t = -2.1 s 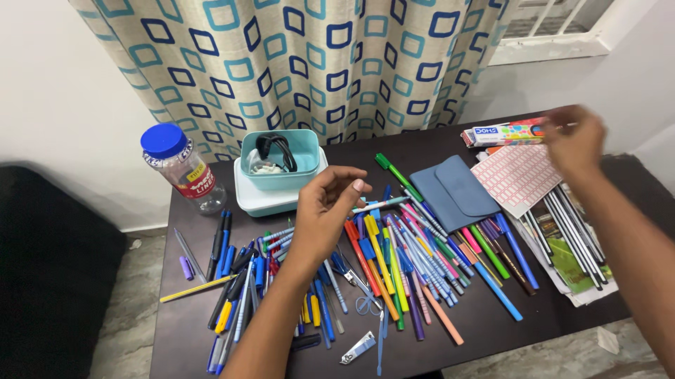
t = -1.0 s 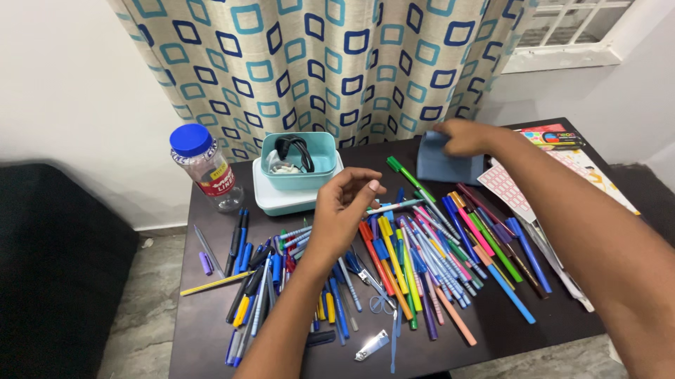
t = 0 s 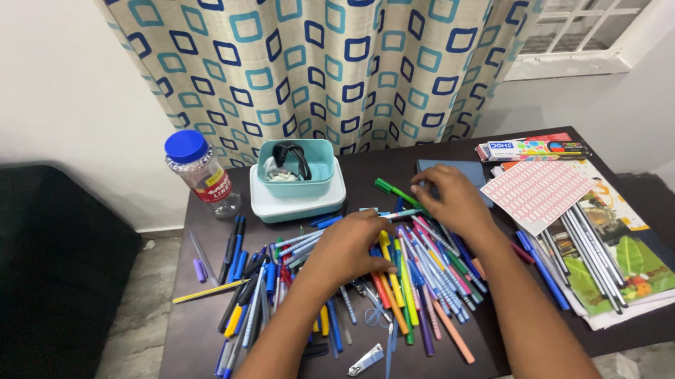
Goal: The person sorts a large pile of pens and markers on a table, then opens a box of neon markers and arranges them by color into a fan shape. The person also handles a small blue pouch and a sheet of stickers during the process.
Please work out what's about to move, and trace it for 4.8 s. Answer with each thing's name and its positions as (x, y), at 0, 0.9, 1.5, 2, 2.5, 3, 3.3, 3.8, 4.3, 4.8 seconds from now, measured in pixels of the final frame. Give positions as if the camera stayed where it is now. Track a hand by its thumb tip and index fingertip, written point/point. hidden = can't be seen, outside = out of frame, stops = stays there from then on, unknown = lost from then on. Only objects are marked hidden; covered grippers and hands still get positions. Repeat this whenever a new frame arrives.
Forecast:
red-orange marker: (381, 286) (381, 286) (375, 262) (351, 230) (348, 223) (352, 205) (348, 218) (343, 216) (347, 188) (360, 197)
yellow marker: (392, 268) (392, 268) (392, 268) (385, 244) (382, 243) (395, 225) (396, 223) (404, 171) (374, 189) (374, 201)
left hand: (392, 273)/(392, 236) (372, 258)/(357, 228) (377, 248)/(361, 229) (358, 213)/(355, 193) (358, 205)/(355, 194) (358, 205)/(359, 195) (354, 203)/(359, 194) (349, 201)/(355, 193) (351, 198)/(350, 186) (363, 212)/(362, 198)
right hand: (413, 190)/(416, 181) (400, 219)/(399, 208) (384, 248)/(379, 224) (385, 231)/(388, 224) (383, 228)/(381, 218) (396, 202)/(392, 187) (402, 197)/(389, 185) (409, 152)/(398, 143) (377, 195)/(375, 174) (378, 213)/(377, 193)

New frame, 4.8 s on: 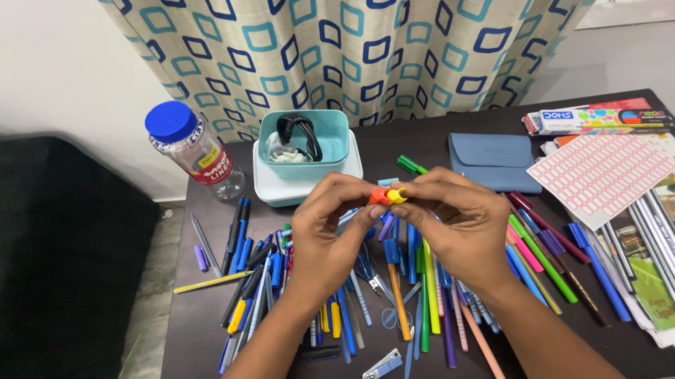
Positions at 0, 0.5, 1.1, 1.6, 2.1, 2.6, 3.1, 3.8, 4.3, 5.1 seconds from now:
red-orange marker: (378, 197) (371, 195) (348, 183) (357, 186) (368, 203) (371, 207) (341, 196) (331, 191) (344, 223) (358, 209)
yellow marker: (395, 196) (387, 194) (356, 193) (370, 188) (382, 204) (383, 208) (353, 214) (341, 210) (352, 228) (372, 208)
orange marker with blue cap: (398, 291) (398, 291) (402, 289) (400, 194) (398, 201) (397, 203) (362, 209) (354, 203) (364, 222) hidden
blue marker with light blue cap: (411, 253) (411, 253) (411, 253) (411, 253) (411, 253) (411, 253) (411, 253) (398, 239) (407, 206) (384, 213)
left hand: (380, 209)/(380, 191) (375, 204)/(371, 188) (353, 192)/(349, 177) (366, 196)/(358, 168) (387, 213)/(383, 198) (388, 216)/(385, 200) (360, 196)/(360, 169) (349, 189)/(346, 160) (356, 195)/(355, 175) (377, 210)/(373, 192)
right hand: (399, 208)/(400, 183) (386, 229)/(389, 187) (376, 273)/(369, 234) (407, 198)/(409, 171) (401, 210)/(404, 193) (400, 211)/(402, 195) (407, 210)/(405, 192) (393, 214)/(390, 189) (424, 184)/(421, 169) (391, 214)/(391, 196)

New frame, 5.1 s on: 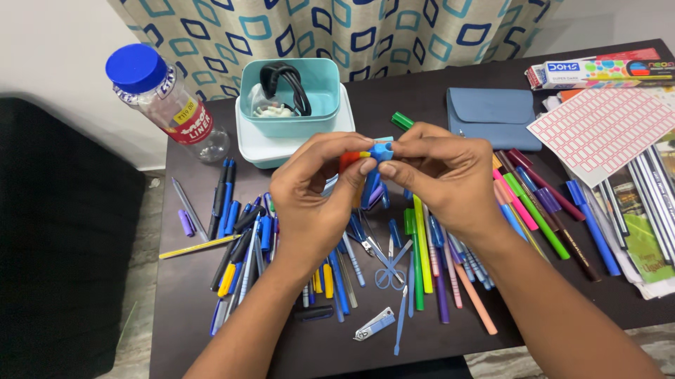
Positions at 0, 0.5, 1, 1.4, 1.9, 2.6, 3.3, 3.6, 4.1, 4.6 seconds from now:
red-orange marker: (349, 161) (347, 147) (315, 135) (319, 169) (322, 169) (324, 171) (350, 164) (351, 166) (322, 165) (292, 163)
yellow marker: (364, 156) (349, 167) (334, 179) (327, 169) (330, 169) (334, 170) (365, 157) (364, 159) (336, 164) (308, 168)
orange marker with blue cap: hidden hidden (342, 171) (336, 164) (338, 164) (344, 170) (368, 184) (371, 183) (344, 175) (317, 166)
blue marker with light blue cap: (378, 166) (377, 171) (350, 156) (339, 151) (343, 151) (349, 160) (381, 163) (381, 161) (379, 151) (325, 160)
dark green marker with light green cap: (417, 261) (417, 261) (417, 261) (407, 241) (403, 228) (401, 166) (403, 161) (396, 160) (386, 161) (330, 145)
left hand: (370, 162)/(366, 142) (369, 163)/(380, 145) (343, 143)/(346, 121) (331, 135)/(332, 107) (334, 136)/(333, 107) (337, 136)/(342, 120) (377, 168)/(370, 139) (377, 168)/(369, 138) (375, 167)/(371, 151) (309, 134)/(306, 118)
right hand: (385, 170)/(385, 150) (387, 170)/(385, 149) (408, 212)/(412, 177) (407, 225)/(396, 189) (387, 211)/(384, 178) (429, 126)/(418, 119) (409, 159)/(408, 124) (404, 164)/(403, 136) (390, 169)/(391, 149) (395, 166)/(398, 144)

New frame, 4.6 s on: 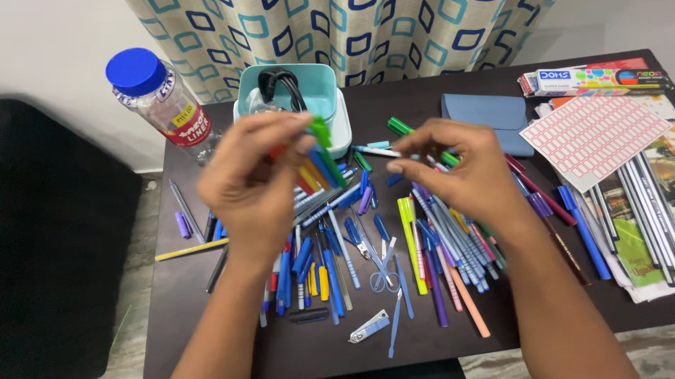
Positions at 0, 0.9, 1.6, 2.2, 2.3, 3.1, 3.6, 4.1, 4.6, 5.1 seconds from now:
red-orange marker: (290, 168) (277, 170) (286, 165) (297, 172) (297, 172) hidden hidden (310, 172) (340, 168) hidden
yellow marker: (306, 174) (290, 171) (302, 179) (311, 178) (311, 180) hidden hidden (321, 160) hidden hidden
orange marker with blue cap: (315, 172) (298, 167) (313, 176) (321, 175) (321, 175) hidden hidden (335, 161) hidden hidden
blue marker with light blue cap: (323, 166) (306, 161) (320, 171) (328, 170) (328, 170) hidden hidden (345, 171) (380, 144) hidden
dark green marker with light green cap: (328, 152) (310, 146) (326, 157) (334, 155) (336, 156) (367, 172) (376, 171) (353, 162) (387, 158) (363, 164)
neon yellow marker: (413, 246) (402, 235) (402, 210) (402, 172) (401, 163) (377, 164) (381, 167) (358, 158) (399, 163) (373, 169)
pink marker with orange cap: (499, 207) (499, 207) (499, 207) (499, 207) (499, 207) (499, 207) (499, 207) (499, 207) (493, 178) (504, 160)
left hand: (308, 140)/(305, 125) (294, 129)/(282, 107) (315, 141)/(307, 119) (321, 141)/(313, 118) (321, 142)/(315, 119) (362, 171)/(363, 147) (368, 172)/(372, 154) (342, 164)/(339, 129) (383, 148)/(399, 108) (358, 162)/(369, 129)
right hand: (391, 172)/(395, 151) (386, 219)/(389, 179) (390, 193)/(387, 161) (405, 149)/(400, 137) (412, 137)/(406, 125) (394, 172)/(397, 149) (388, 178)/(391, 158) (479, 121)/(478, 111) (479, 177)/(493, 172) (481, 175)/(491, 172)

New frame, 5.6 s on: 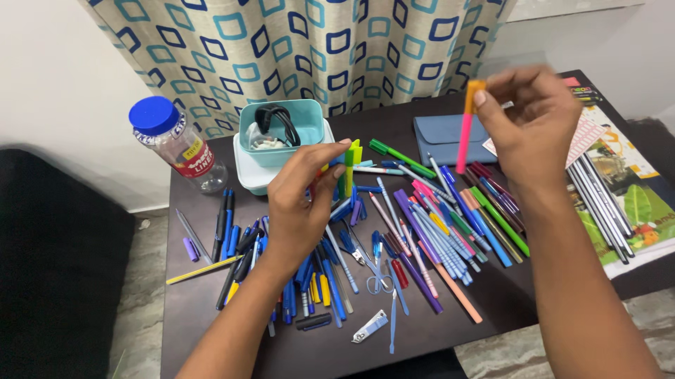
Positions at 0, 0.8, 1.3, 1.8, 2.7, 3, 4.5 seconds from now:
blue marker with light blue cap: hidden hidden hidden (324, 164) (325, 176) (323, 177) (335, 188)
dark green marker with light green cap: (347, 171) (340, 170) (342, 172) (335, 170) (330, 172) (329, 171) (340, 180)
neon yellow marker: (352, 166) (345, 167) (346, 167) (341, 164) (334, 165) (333, 165) (345, 175)
pink marker with orange cap: (467, 126) (351, 158) (354, 160) (353, 154) (343, 153) (341, 150) (354, 160)
green marker with dark green cap: (402, 159) (402, 159) (402, 159) (399, 153) (388, 158) (385, 149) (359, 164)
left hand: (339, 169)/(345, 144) (343, 166)/(335, 145) (346, 167)/(339, 148) (338, 162)/(328, 142) (330, 157)/(323, 135) (327, 153)/(326, 130) (340, 166)/(338, 142)
right hand: (477, 99)/(484, 93) (362, 159)/(361, 138) (360, 164)/(360, 144) (405, 147)/(409, 140) (386, 145)/(381, 107) (377, 142)/(372, 110) (457, 112)/(458, 106)

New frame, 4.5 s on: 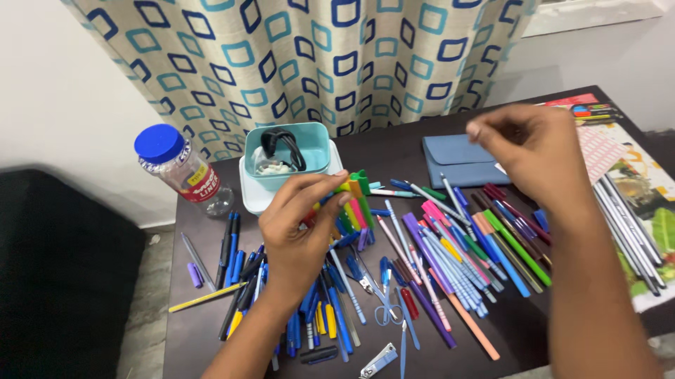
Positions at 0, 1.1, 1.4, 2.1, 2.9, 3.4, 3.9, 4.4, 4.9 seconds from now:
red-orange marker: (309, 220) (307, 215) (305, 212) (312, 216) (311, 214) (306, 211) (295, 204) (291, 194) (291, 202)
yellow marker: hidden (315, 205) (311, 200) (316, 202) (321, 203) (315, 202) (304, 195) (300, 187) (301, 198)
orange marker with blue cap: hidden hidden hidden hidden (328, 197) (322, 195) (312, 188) (309, 182) (310, 193)
blue marker with light blue cap: (340, 221) (338, 219) (333, 213) (334, 203) (336, 193) (329, 191) (322, 196) (320, 193) (322, 200)
dark green marker with light green cap: (345, 213) (343, 210) (338, 204) (341, 201) (344, 198) (337, 194) (330, 192) (327, 191) (330, 199)
neon yellow marker: (350, 207) (348, 203) (343, 199) (345, 200) (349, 195) (343, 192) (334, 191) (332, 188) (335, 197)
pink marker with orange cap: (359, 204) (357, 202) (351, 195) (353, 196) (358, 194) (350, 190) (341, 188) (339, 185) (344, 197)
green marker with dark green cap: (365, 198) (364, 195) (359, 189) (362, 192) (366, 191) (357, 187) (349, 183) (347, 181) (352, 193)
dark brown marker: (502, 225) (485, 136) (369, 174) (370, 171) (380, 186) (363, 185) (348, 169) (351, 164) (358, 179)
maroon marker: (517, 214) (517, 214) (517, 214) (517, 214) (517, 214) (514, 181) (387, 162) (383, 150) (365, 160)
left hand: (345, 197)/(342, 173) (346, 195)/(342, 170) (340, 187)/(335, 165) (346, 192)/(346, 173) (349, 197)/(343, 169) (345, 194)/(337, 167) (333, 184)/(324, 159) (329, 175)/(318, 155) (343, 188)/(328, 167)
right hand: (467, 136)/(468, 129) (490, 101)/(478, 96) (383, 168)/(375, 149) (376, 190)/(374, 168) (474, 174)/(485, 174) (494, 154)/(497, 147) (373, 155)/(365, 146) (382, 152)/(371, 136) (373, 173)/(367, 154)

